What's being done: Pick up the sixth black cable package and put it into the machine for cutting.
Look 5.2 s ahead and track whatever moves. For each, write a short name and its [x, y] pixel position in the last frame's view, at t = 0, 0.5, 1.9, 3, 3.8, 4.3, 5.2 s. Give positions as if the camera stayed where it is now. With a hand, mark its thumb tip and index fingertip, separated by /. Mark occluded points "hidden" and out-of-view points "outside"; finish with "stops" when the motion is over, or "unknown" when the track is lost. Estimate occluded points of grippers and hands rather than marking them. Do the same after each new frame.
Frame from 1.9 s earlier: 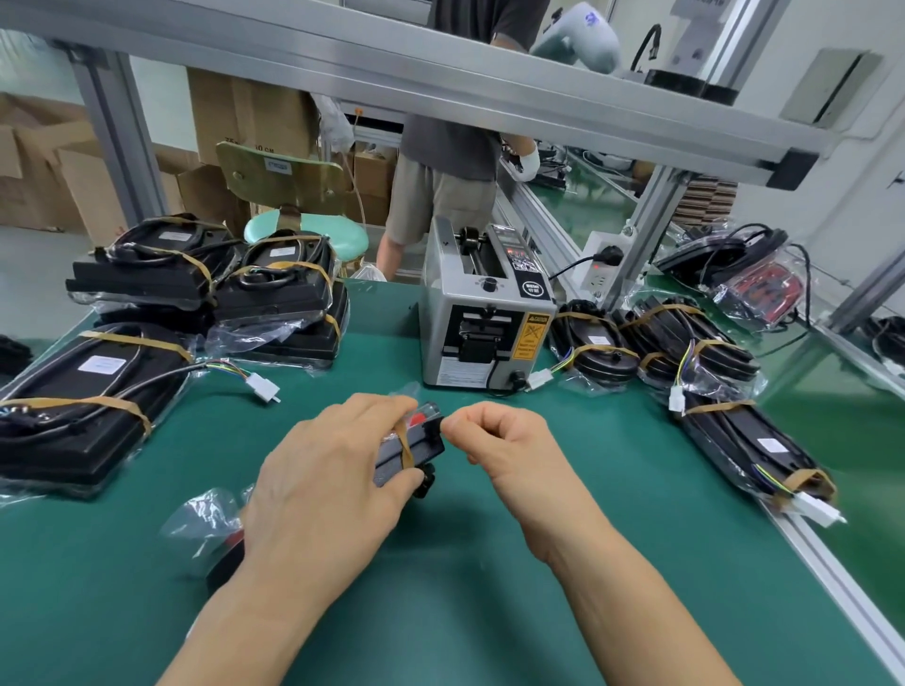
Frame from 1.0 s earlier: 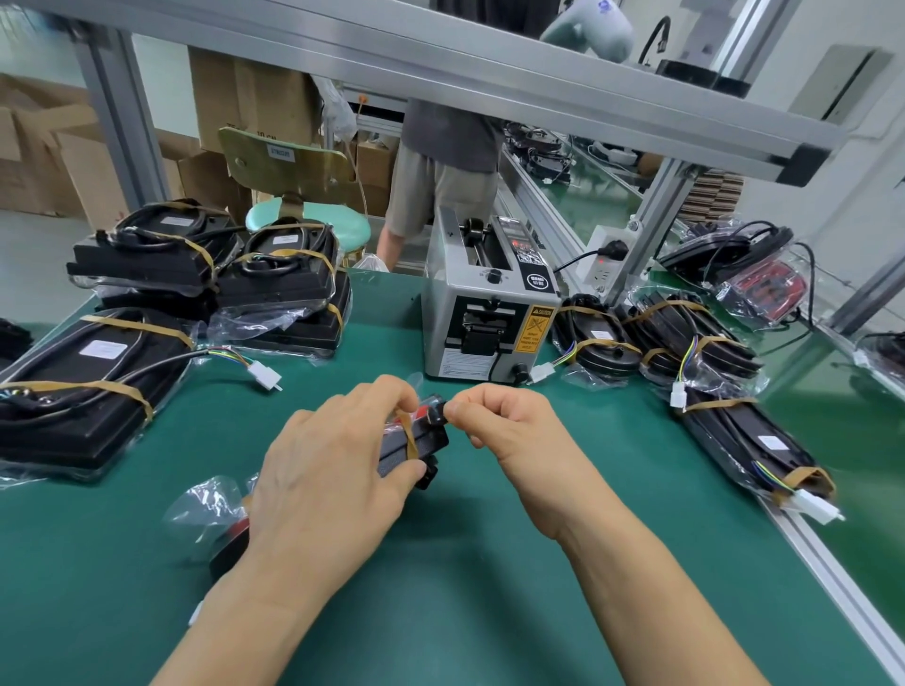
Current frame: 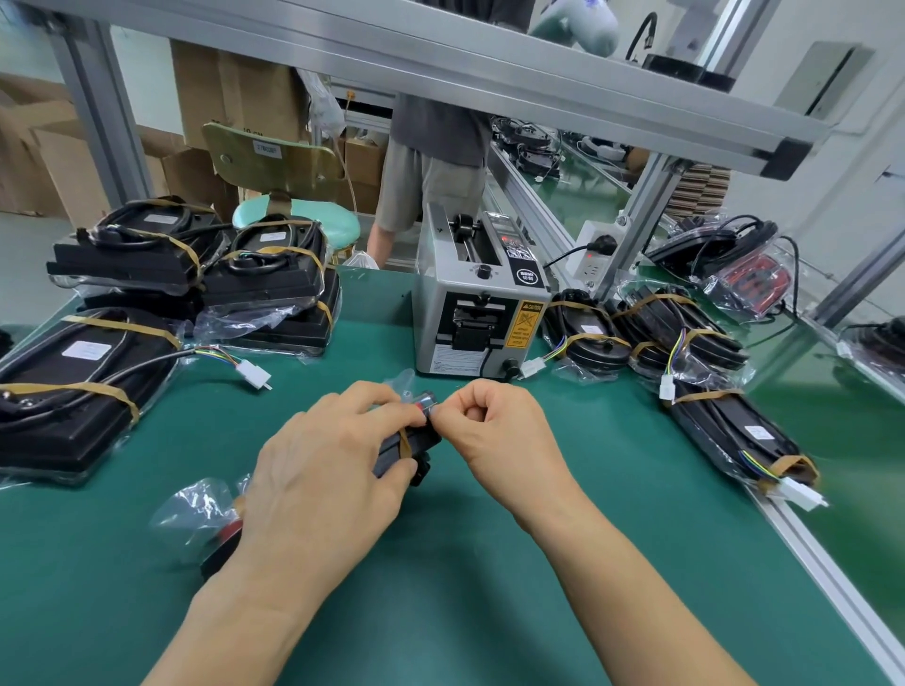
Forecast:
bagged black lamp with cable and rubber bands: [346, 474] [349, 468] [371, 420] [386, 410] [381, 409] [380, 408] [336, 411]
left hand: [409, 473]/[427, 422] [406, 473]/[402, 419] [380, 500]/[380, 394] [410, 479]/[404, 371] [407, 473]/[397, 371] [400, 472]/[392, 377] [341, 517]/[330, 372]
right hand: [448, 404]/[453, 407] [405, 426]/[442, 399] [497, 344]/[488, 344] [420, 394]/[416, 404] [407, 388]/[404, 397] [408, 386]/[414, 373] [405, 453]/[431, 337]

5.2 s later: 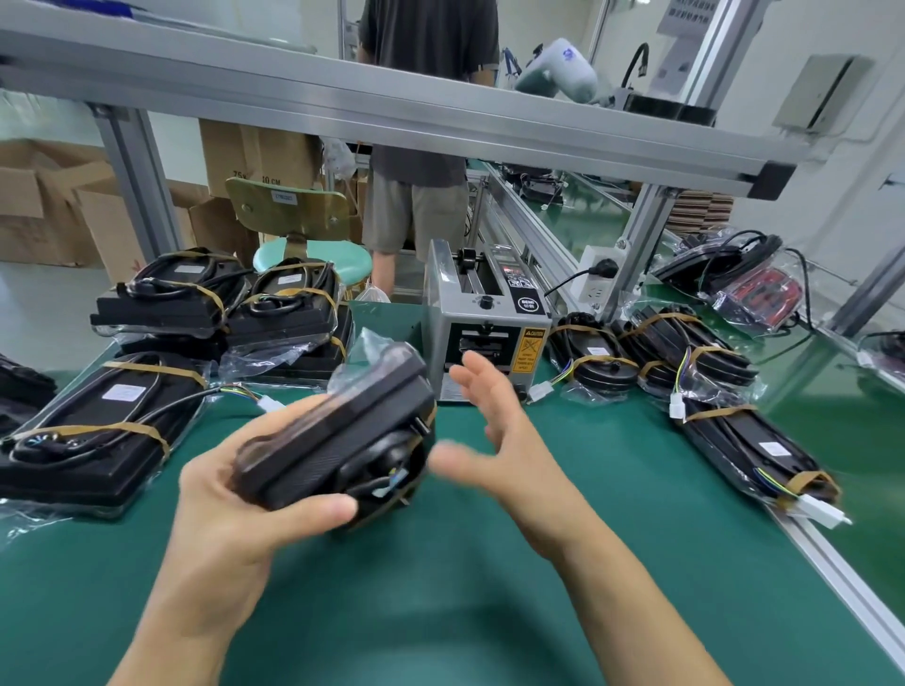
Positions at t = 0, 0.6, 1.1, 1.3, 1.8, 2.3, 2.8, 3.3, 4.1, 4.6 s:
bagged black lamp with cable and rubber bands: [346, 441] [380, 455] [360, 458] [363, 449] [365, 458] [363, 460] [363, 466] stops
left hand: [353, 541]/[341, 405] [348, 535]/[317, 401] [349, 519]/[317, 440] [363, 506]/[320, 439] [368, 514]/[327, 444] [372, 510]/[328, 444] [388, 502]/[343, 449] [385, 502]/[343, 450] [378, 510]/[344, 450] [375, 512]/[344, 453]
right hand: [412, 479]/[435, 368] [413, 486]/[400, 412] [411, 472]/[383, 396] [488, 397]/[477, 375] [491, 343]/[494, 352] [482, 340]/[493, 351] [355, 468]/[349, 482] [344, 474]/[335, 493] [349, 477]/[339, 496] [346, 474]/[338, 489]

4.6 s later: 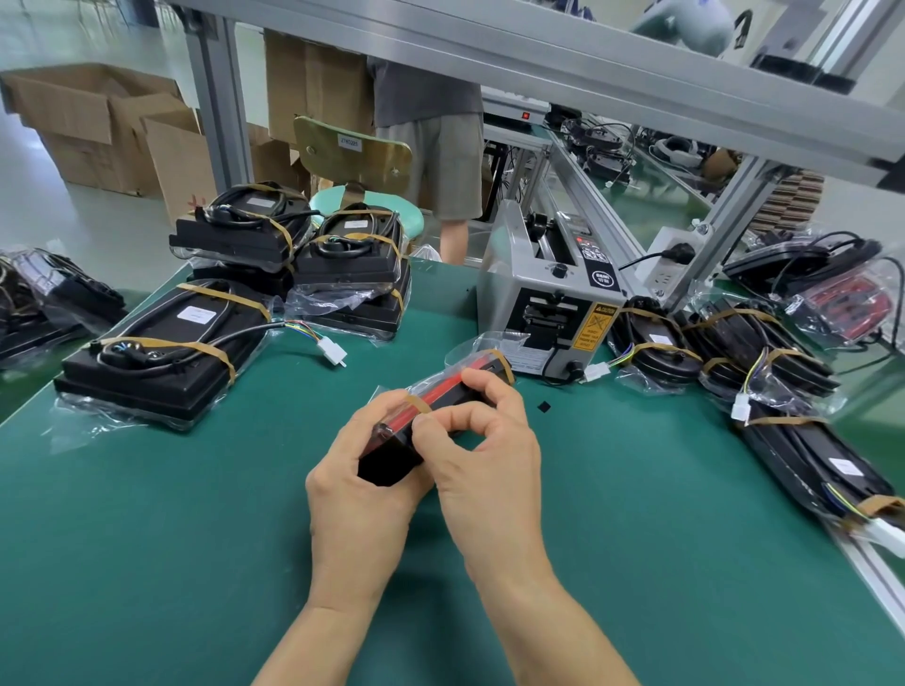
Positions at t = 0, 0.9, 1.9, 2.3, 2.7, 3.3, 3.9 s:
bagged black lamp with cable and rubber bands: [427, 416] [432, 417] [435, 417] [430, 414] [436, 418] [462, 395] [416, 427]
left hand: [434, 463]/[417, 400] [447, 458]/[419, 402] [439, 463]/[421, 401] [447, 457]/[420, 394] [433, 471]/[407, 398] [362, 451]/[320, 328] [445, 463]/[436, 361]
right hand: [415, 421]/[410, 433] [422, 432]/[444, 391] [394, 440]/[438, 394] [410, 406]/[439, 386] [482, 438]/[510, 373] [502, 430]/[511, 345] [504, 422]/[495, 347]

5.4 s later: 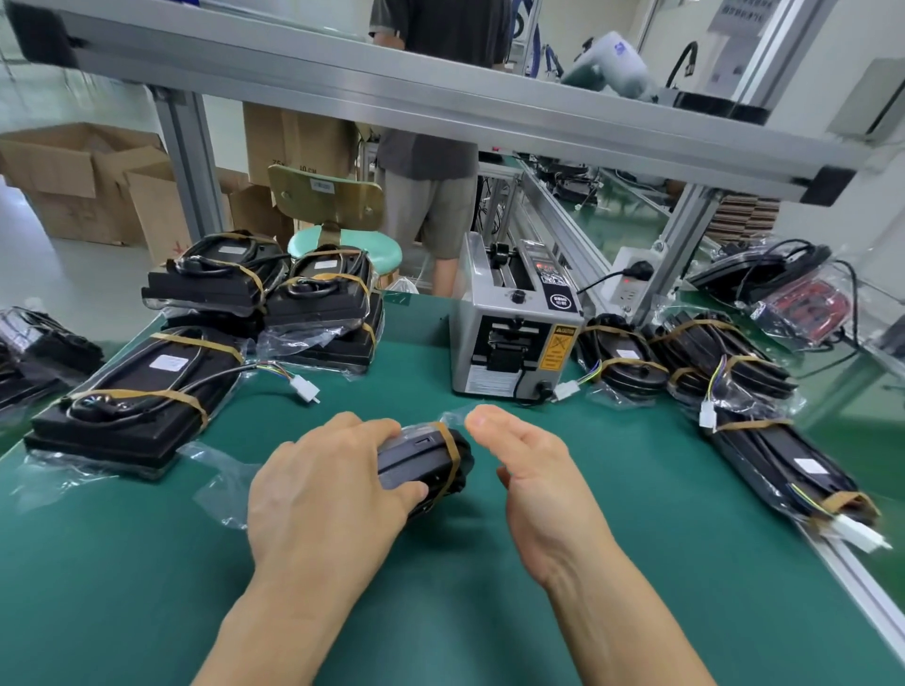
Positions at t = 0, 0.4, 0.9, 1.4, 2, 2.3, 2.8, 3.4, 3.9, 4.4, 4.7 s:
bagged black lamp with cable and rubber bands: [389, 478] [389, 475] [392, 472] [395, 474] [393, 474] [397, 475] [397, 478] [400, 475] [398, 477] [390, 468] [419, 458]
left hand: [426, 465]/[398, 427] [426, 465]/[400, 429] [426, 453]/[400, 420] [429, 461]/[397, 429] [424, 495]/[400, 463] [429, 489]/[400, 463] [432, 474]/[400, 451] [431, 471]/[400, 445] [434, 517]/[409, 479] [421, 487]/[390, 408] [375, 525]/[358, 398]
right hand: [464, 420]/[450, 433] [526, 365]/[519, 364] [513, 334]/[521, 342] [439, 426]/[436, 439] [427, 439]/[422, 456] [428, 444]/[421, 465] [433, 446]/[424, 463] [431, 443]/[437, 432] [408, 453]/[440, 412] [470, 443]/[492, 406] [487, 554]/[527, 394]

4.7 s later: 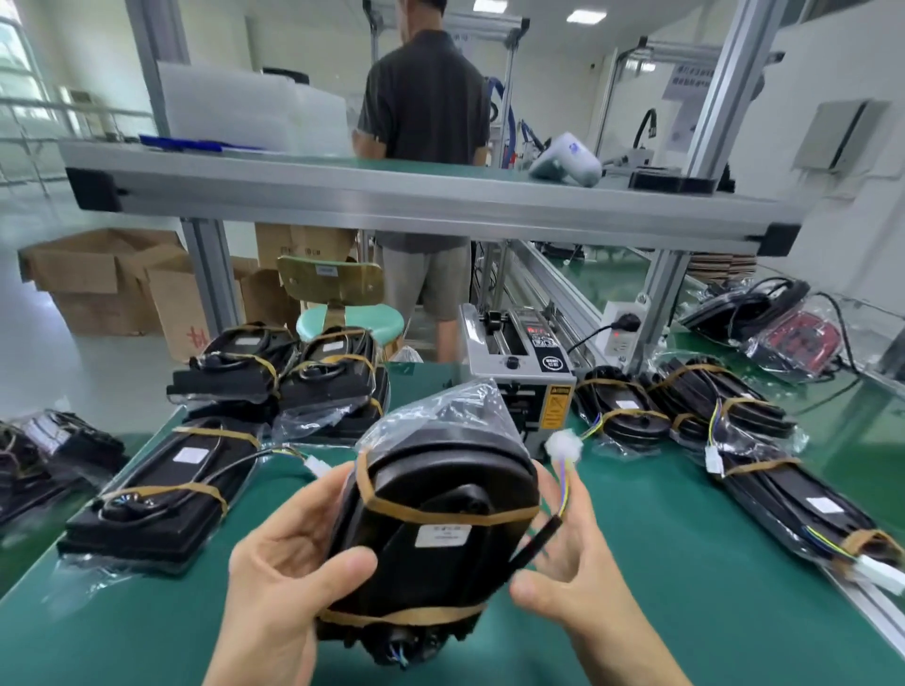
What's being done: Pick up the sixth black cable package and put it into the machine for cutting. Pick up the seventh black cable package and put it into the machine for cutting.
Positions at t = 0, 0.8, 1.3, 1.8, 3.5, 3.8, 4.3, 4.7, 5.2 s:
bagged black lamp with cable and rubber bands: [431, 530] [391, 537] [302, 517] [154, 450] [222, 436] stops
bagged black lamp with cable and rubber bands: [731, 407] [731, 407] [731, 407] [731, 407] [731, 407] hidden hidden hidden [478, 525]
left hand: [391, 605]/[369, 481] [333, 614]/[321, 552] [242, 538]/[255, 537] [80, 454]/[67, 472] unknown
right hand: [498, 627]/[526, 458] [403, 517]/[431, 450] [315, 532]/[349, 469] [335, 571]/[352, 506] unknown

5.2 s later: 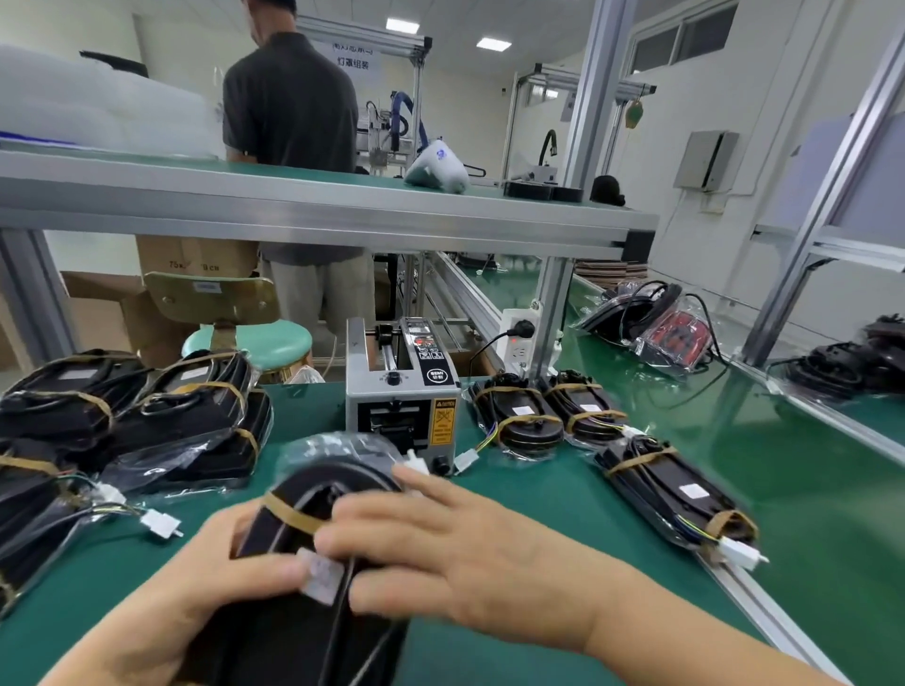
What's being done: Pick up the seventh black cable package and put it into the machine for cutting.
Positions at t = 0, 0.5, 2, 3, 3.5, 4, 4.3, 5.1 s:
bagged black lamp with cable and rubber bands: [311, 580] [295, 567] [237, 559] [239, 583] [235, 589] [238, 588] [216, 594] [277, 566]
left hand: [309, 573]/[349, 508] [302, 606]/[296, 494] [274, 594]/[245, 516] [281, 590]/[247, 524] [273, 595]/[242, 528] [276, 593]/[239, 529] [258, 600]/[219, 526] [193, 601]/[140, 498]
right hand: [418, 540]/[351, 562] [320, 582]/[303, 482] [396, 419]/[407, 428] [291, 535]/[278, 560] [279, 540]/[272, 570] [295, 532]/[313, 496] [252, 552]/[282, 498] [308, 593]/[303, 522]

